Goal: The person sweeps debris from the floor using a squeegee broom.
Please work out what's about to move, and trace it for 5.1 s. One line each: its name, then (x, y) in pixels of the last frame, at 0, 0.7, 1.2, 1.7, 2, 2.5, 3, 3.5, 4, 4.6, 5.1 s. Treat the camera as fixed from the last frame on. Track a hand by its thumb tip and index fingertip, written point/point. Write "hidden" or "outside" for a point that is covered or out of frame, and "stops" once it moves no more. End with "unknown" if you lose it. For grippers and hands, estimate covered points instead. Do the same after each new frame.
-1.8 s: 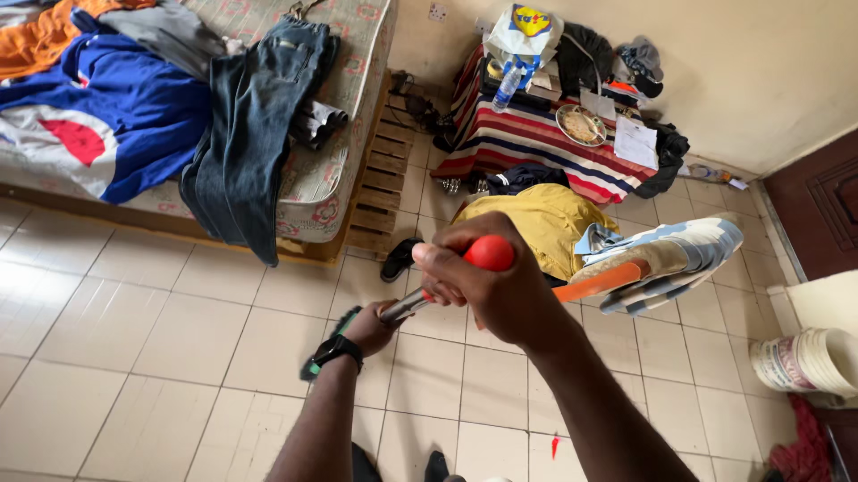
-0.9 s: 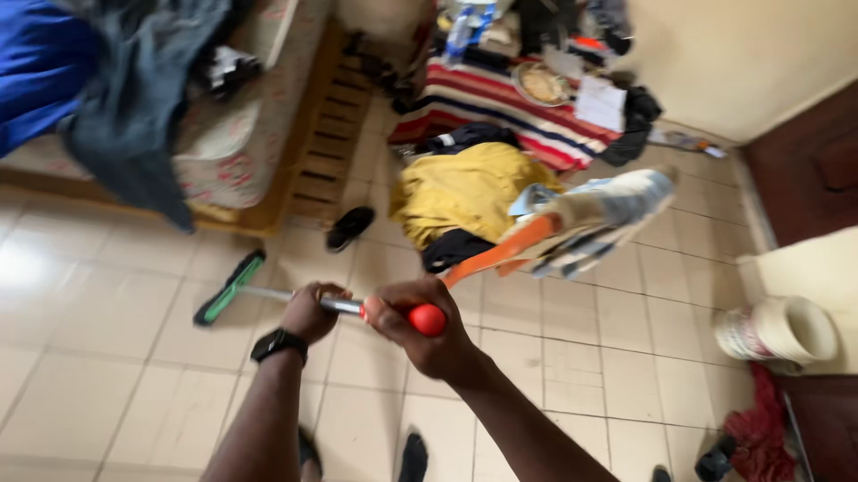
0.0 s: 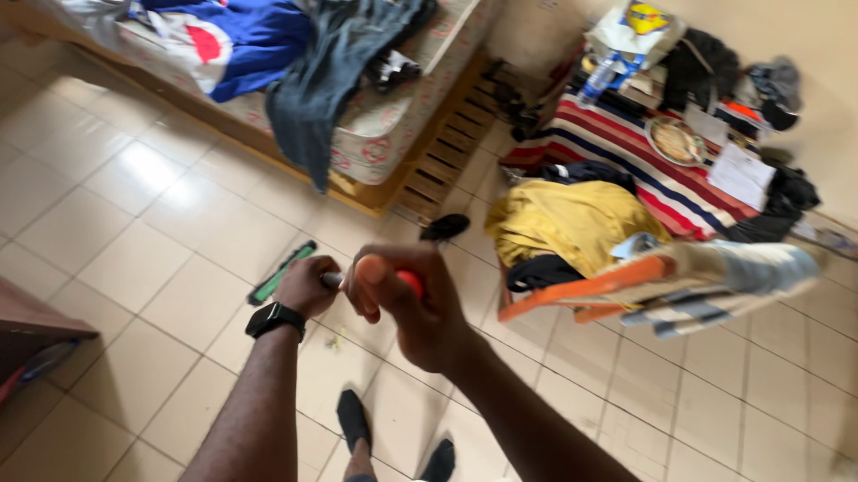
green-headed broom with metal pole and red grip: (332, 280) (311, 283) (170, 322) (314, 344) (415, 339) outside (344, 456) outside outside outside outside
left hand: (335, 280)/(338, 277) (334, 294)/(345, 290) (223, 311)/(216, 312) (323, 326)/(319, 323) (398, 330)/(401, 330) (334, 434)/(323, 437) (346, 407)/(339, 408) (251, 464)/(254, 468) outside outside outside
right hand: (371, 261)/(377, 308) (305, 187)/(332, 246) (98, 316)/(157, 351) (354, 327)/(367, 357) (505, 304)/(542, 342) outside outside outside outside outside outside

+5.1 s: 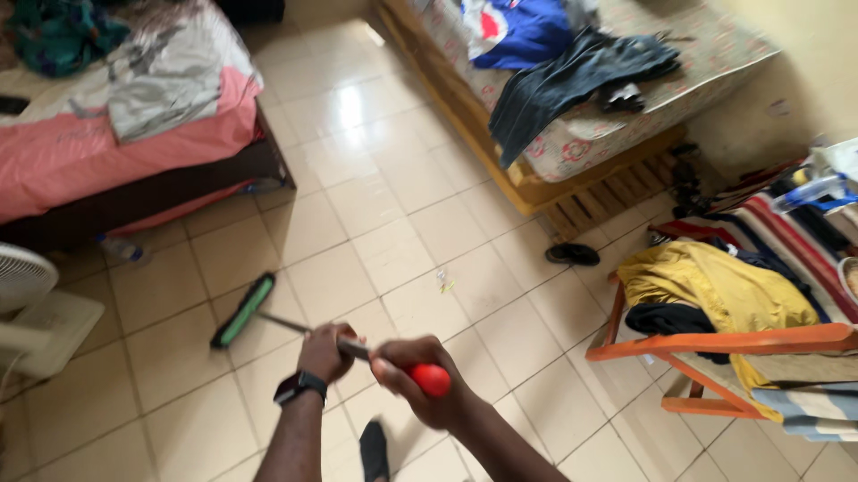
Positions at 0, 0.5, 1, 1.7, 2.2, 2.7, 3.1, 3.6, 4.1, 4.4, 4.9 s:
green-headed broom with metal pole and red grip: (350, 347) (508, 380) (423, 424) (488, 435) outside outside outside outside outside outside outside
left hand: (366, 337)/(355, 336) (478, 365)/(481, 368) (412, 393)/(394, 405) (467, 406)/(464, 413) (262, 460)/outside (343, 452)/(339, 436) (341, 468)/(346, 474) outside outside outside outside
right hand: (378, 356)/(387, 378) (632, 385)/(637, 424) (492, 477)/outside (585, 476)/outside outside outside outside outside outside outside outside

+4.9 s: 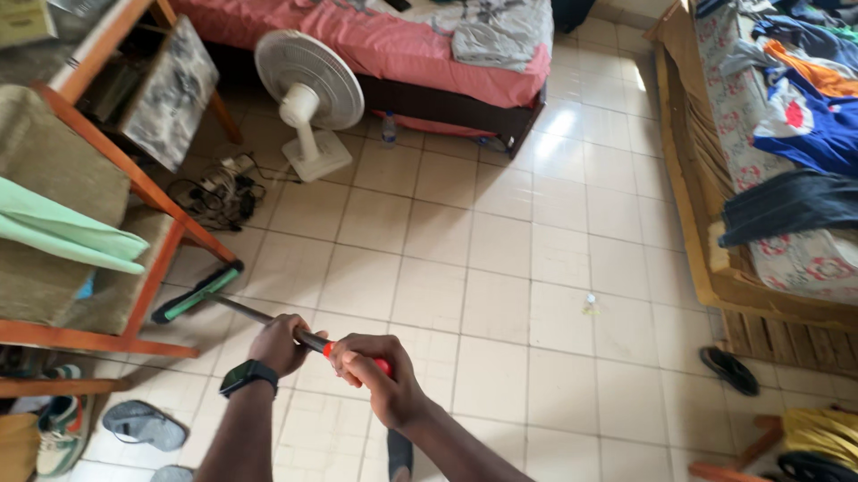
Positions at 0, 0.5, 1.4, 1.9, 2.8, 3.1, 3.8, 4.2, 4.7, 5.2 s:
green-headed broom with metal pole and red grip: (310, 340) (462, 355) (513, 354) (493, 312) (492, 289) (477, 272) (455, 309) (644, 351) (516, 346) (601, 342)
left hand: (325, 334)/(303, 335) (440, 351)/(443, 340) (478, 345)/(483, 334) (463, 313)/(466, 312) (489, 307)/(492, 300) (470, 291)/(469, 294) (439, 320)/(445, 312) (596, 344)/(580, 354) (488, 336)/(472, 337) (567, 330)/(552, 335)
right hand: (347, 356)/(359, 378) (597, 365)/(591, 365) (639, 378)/(649, 407) (608, 274)/(608, 317) (615, 218)/(631, 267) (569, 195)/(578, 238) (550, 297)/(560, 334) outside (602, 370)/(605, 397) (813, 340)/(801, 348)

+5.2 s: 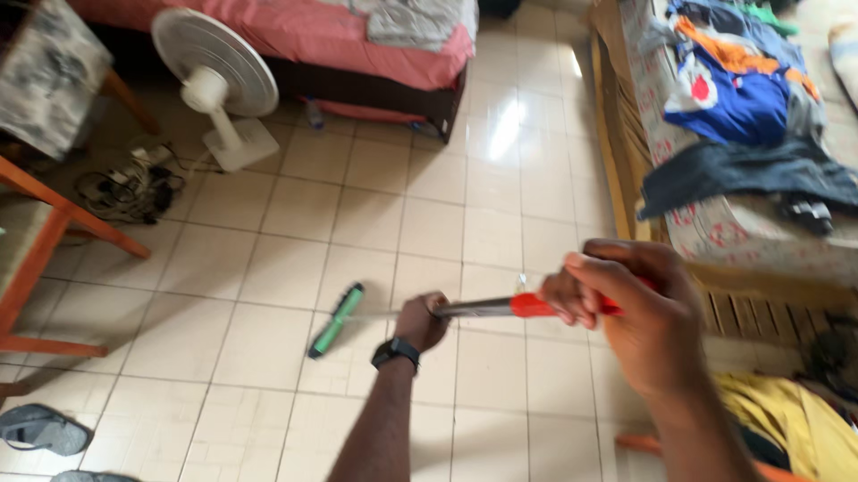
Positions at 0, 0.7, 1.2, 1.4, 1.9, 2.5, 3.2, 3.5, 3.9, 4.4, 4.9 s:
green-headed broom with metal pole and red grip: (453, 309) (185, 368) (312, 342) (299, 390) outside outside outside outside outside outside outside
left hand: (458, 305)/(447, 312) (236, 343)/(217, 358) (342, 324)/(337, 327) (326, 346)/(328, 365) (276, 457)/(253, 475) (296, 475)/outside outside outside outside outside outside
right hand: (575, 283)/(564, 292) (172, 375)/(182, 401) (311, 307)/(349, 338) (261, 376)/(314, 413) outside outside outside unknown

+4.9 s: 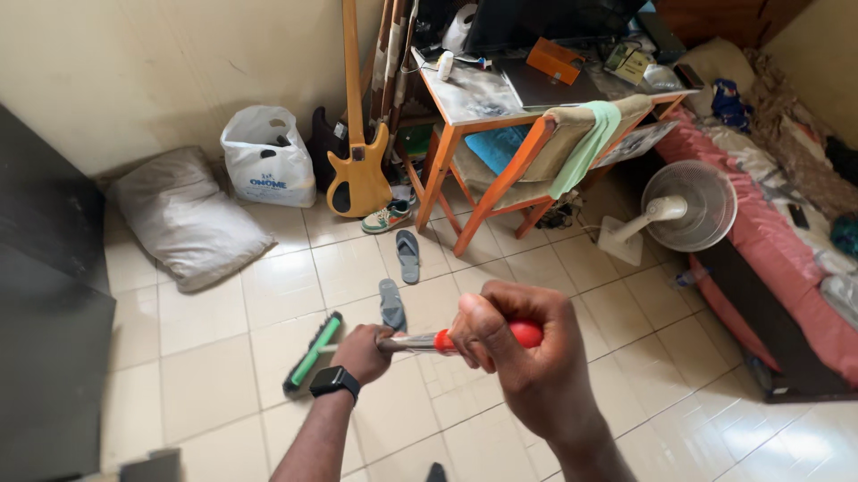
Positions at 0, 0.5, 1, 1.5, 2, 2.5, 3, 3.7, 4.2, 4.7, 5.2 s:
green-headed broom with metal pole and red grip: (397, 344) (299, 283) (346, 261) (322, 259) (336, 265) (290, 232) (314, 280) (356, 319) (312, 300) (401, 347) (315, 261)
left hand: (398, 341)/(396, 345) (330, 299)/(328, 296) (365, 294)/(368, 296) (345, 280)/(335, 268) (350, 303)/(356, 295) (313, 262)/(304, 259) (317, 300)/(328, 298) (357, 328)/(355, 328) (324, 310)/(323, 306) (404, 352)/(402, 352) (331, 278)/(325, 274)
right hand: (472, 298)/(485, 356) (360, 261)/(353, 277) (389, 186)/(381, 243) (328, 262)/(313, 288) (373, 228)/(365, 269) (267, 224)/(271, 243) (320, 288)/(309, 313) (373, 314)/(363, 357) (331, 321)/(320, 345) (446, 335)/(437, 388) (330, 242)/(319, 277)

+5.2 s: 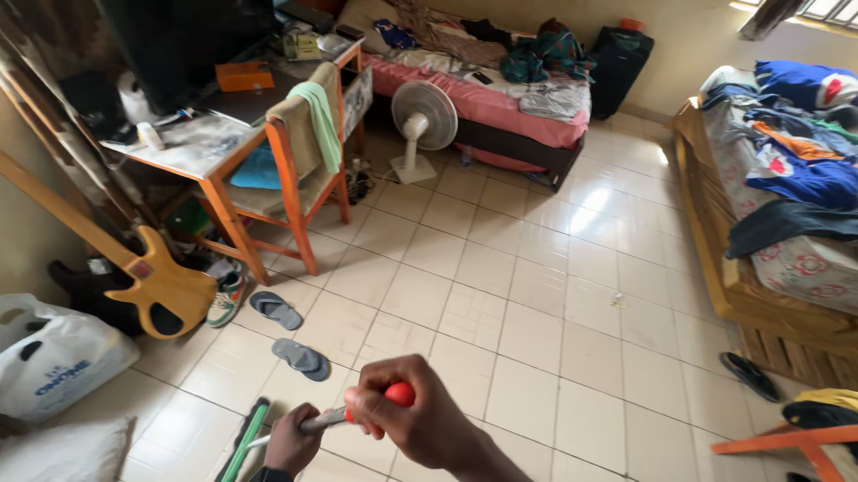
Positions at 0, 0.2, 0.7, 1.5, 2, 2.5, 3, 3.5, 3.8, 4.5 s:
green-headed broom with metal pole and red grip: (318, 422) (303, 434) (400, 391) (384, 418) (493, 386) (408, 404) (449, 401) (419, 398) (340, 472) (517, 388)
left hand: (326, 417)/(318, 420) (316, 438)/(311, 428) (406, 398)/(400, 399) (378, 426)/(373, 419) (468, 395)/(459, 395) (383, 411)/(376, 415) (435, 403)/(430, 400) (406, 397)/(406, 395) (335, 456)/(319, 477) (490, 394)/(498, 386)
right hand: (353, 396)/(375, 428) (337, 414)/(352, 437) (432, 350)/(459, 377) (442, 398)/(465, 420) (583, 336)/(611, 360) (473, 383)/(492, 404) (513, 363)/(535, 379) (480, 379)/(486, 390) (382, 462)/outside (603, 335)/(625, 369)

